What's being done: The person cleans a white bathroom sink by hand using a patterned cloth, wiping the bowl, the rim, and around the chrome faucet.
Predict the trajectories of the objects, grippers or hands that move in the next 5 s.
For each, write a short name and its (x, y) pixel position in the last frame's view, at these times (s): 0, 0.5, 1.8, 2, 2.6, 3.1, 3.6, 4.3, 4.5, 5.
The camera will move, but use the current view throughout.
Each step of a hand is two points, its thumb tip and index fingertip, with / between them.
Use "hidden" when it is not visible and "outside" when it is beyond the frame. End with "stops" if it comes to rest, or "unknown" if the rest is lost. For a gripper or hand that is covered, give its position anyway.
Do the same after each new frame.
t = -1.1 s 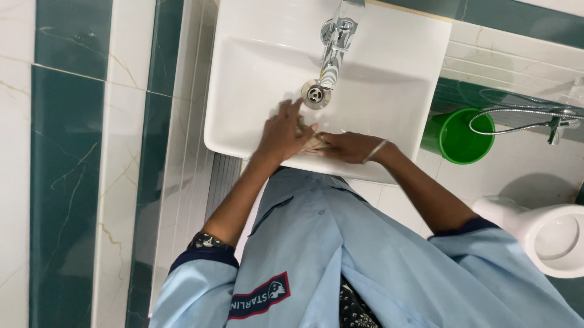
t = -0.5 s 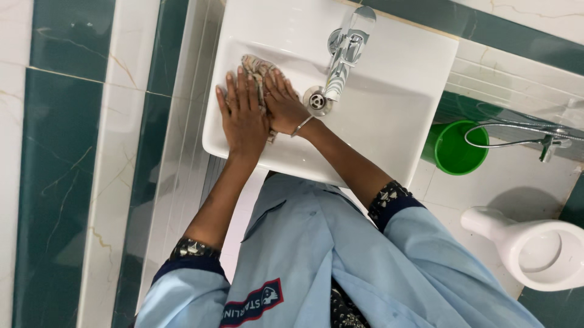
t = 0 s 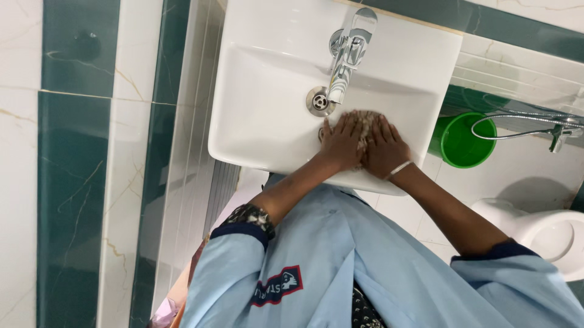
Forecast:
beige patterned cloth: (362, 132) (252, 89) (328, 71) (305, 28) (245, 39) (378, 122) (248, 69) (355, 101) (289, 82) (383, 137)
left hand: (361, 148)/(360, 119) (260, 117)/(240, 81) (316, 88)/(312, 55) (292, 55)/(286, 22) (251, 66)/(220, 38) (373, 150)/(380, 127) (253, 92)/(243, 66) (343, 123)/(342, 103) (289, 106)/(279, 78) (384, 161)/(373, 138)
right hand: (359, 155)/(367, 126) (261, 128)/(252, 81) (314, 92)/(327, 59) (293, 64)/(307, 25) (232, 74)/(223, 37) (357, 154)/(378, 125) (241, 109)/(249, 74) (334, 122)/(355, 92) (274, 114)/(284, 81) (367, 167)/(372, 138)

